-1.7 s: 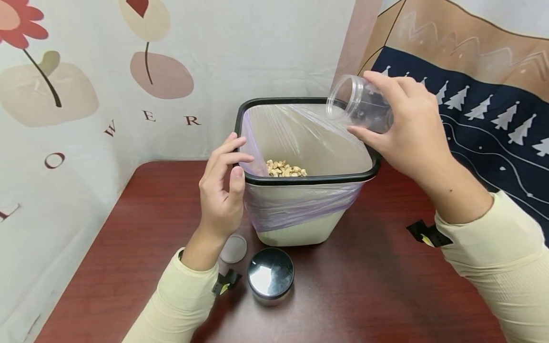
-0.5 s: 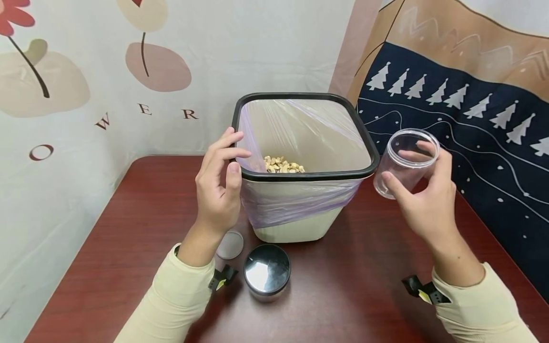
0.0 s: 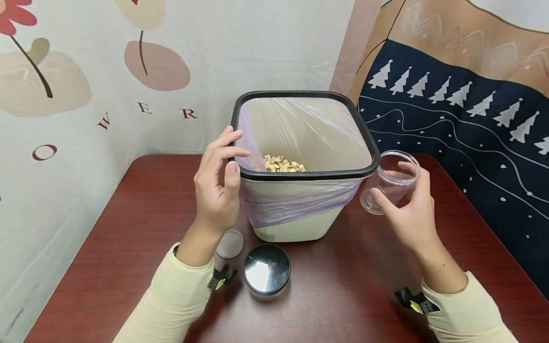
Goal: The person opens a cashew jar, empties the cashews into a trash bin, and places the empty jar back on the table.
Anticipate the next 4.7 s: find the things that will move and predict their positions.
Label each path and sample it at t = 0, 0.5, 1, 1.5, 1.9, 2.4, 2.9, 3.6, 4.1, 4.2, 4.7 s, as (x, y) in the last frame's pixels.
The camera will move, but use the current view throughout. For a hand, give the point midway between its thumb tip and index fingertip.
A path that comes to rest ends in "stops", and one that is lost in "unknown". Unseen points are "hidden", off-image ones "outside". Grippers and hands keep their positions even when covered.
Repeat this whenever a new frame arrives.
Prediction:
tall clear plastic jar: (389, 182) (374, 197) (359, 212) (353, 220) (353, 231) (353, 235) stops
right hand: (380, 177) (366, 194) (350, 210) (344, 218) (344, 228) (344, 233) (345, 233) (361, 224) (327, 244) (319, 248) (300, 253)

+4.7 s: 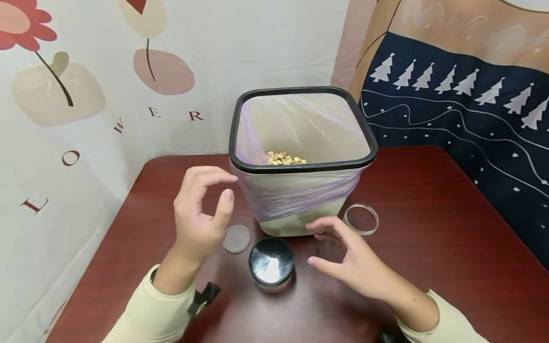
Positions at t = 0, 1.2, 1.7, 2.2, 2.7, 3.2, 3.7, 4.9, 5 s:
wide clear cashew jar: (272, 277) (272, 277) (272, 277) (272, 277) (276, 278) (279, 277) (284, 272) (298, 263) (298, 263)
black round jar lid: (271, 260) (271, 260) (271, 260) (273, 260) (274, 261) (275, 261) (278, 257) (288, 250) (289, 250)
left hand: (223, 185) (269, 232) (277, 248) (276, 261) (274, 266) (275, 266) (277, 263) (293, 252) (292, 251)
right hand: (301, 245) (284, 253) (280, 259) (279, 262) stops

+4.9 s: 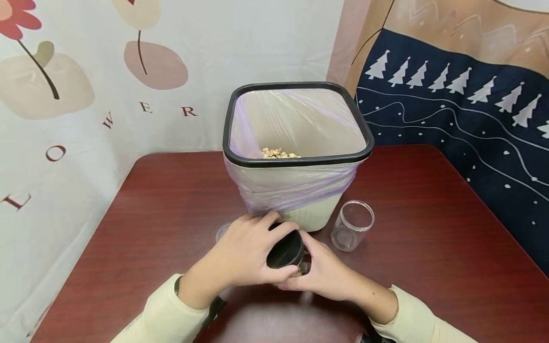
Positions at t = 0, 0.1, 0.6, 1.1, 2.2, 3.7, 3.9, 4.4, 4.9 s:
right hand: (271, 262) (272, 262) (273, 259) (273, 259) (275, 261) (275, 257) (276, 256) (276, 255) (278, 251)

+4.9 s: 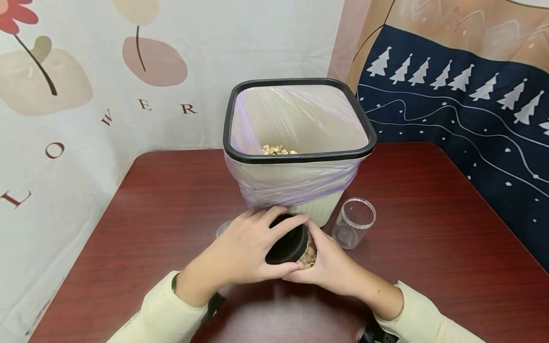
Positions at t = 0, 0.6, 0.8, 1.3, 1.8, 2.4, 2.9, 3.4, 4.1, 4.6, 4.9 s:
wide clear cashew jar: (301, 252) (301, 252) (301, 252) (302, 251) (302, 253) (301, 251) (302, 249) (302, 246) (298, 243) stops
black round jar lid: (287, 239) (286, 239) (285, 239) (285, 239) (284, 242) (282, 239) (279, 239) (279, 238) (273, 240) (264, 239) (258, 239)
left hand: (295, 243) (293, 244) (292, 244) (292, 244) (291, 247) (289, 243) (286, 238) (286, 237) (276, 238) (266, 238) (259, 239)

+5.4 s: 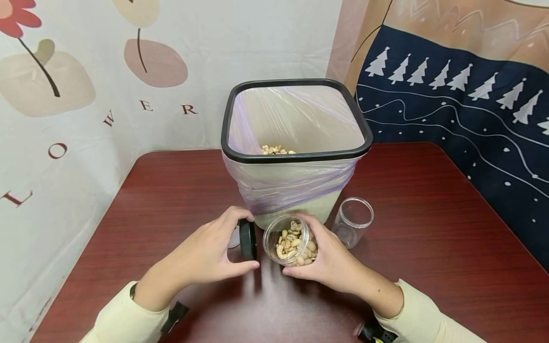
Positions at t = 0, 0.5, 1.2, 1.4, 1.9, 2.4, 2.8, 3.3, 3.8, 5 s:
black round jar lid: (247, 241) (240, 251) (231, 263) stops
left hand: (247, 242) (236, 254) (225, 266) (225, 267) (224, 267) (224, 264) (226, 263) (229, 223) (219, 169) (223, 133)

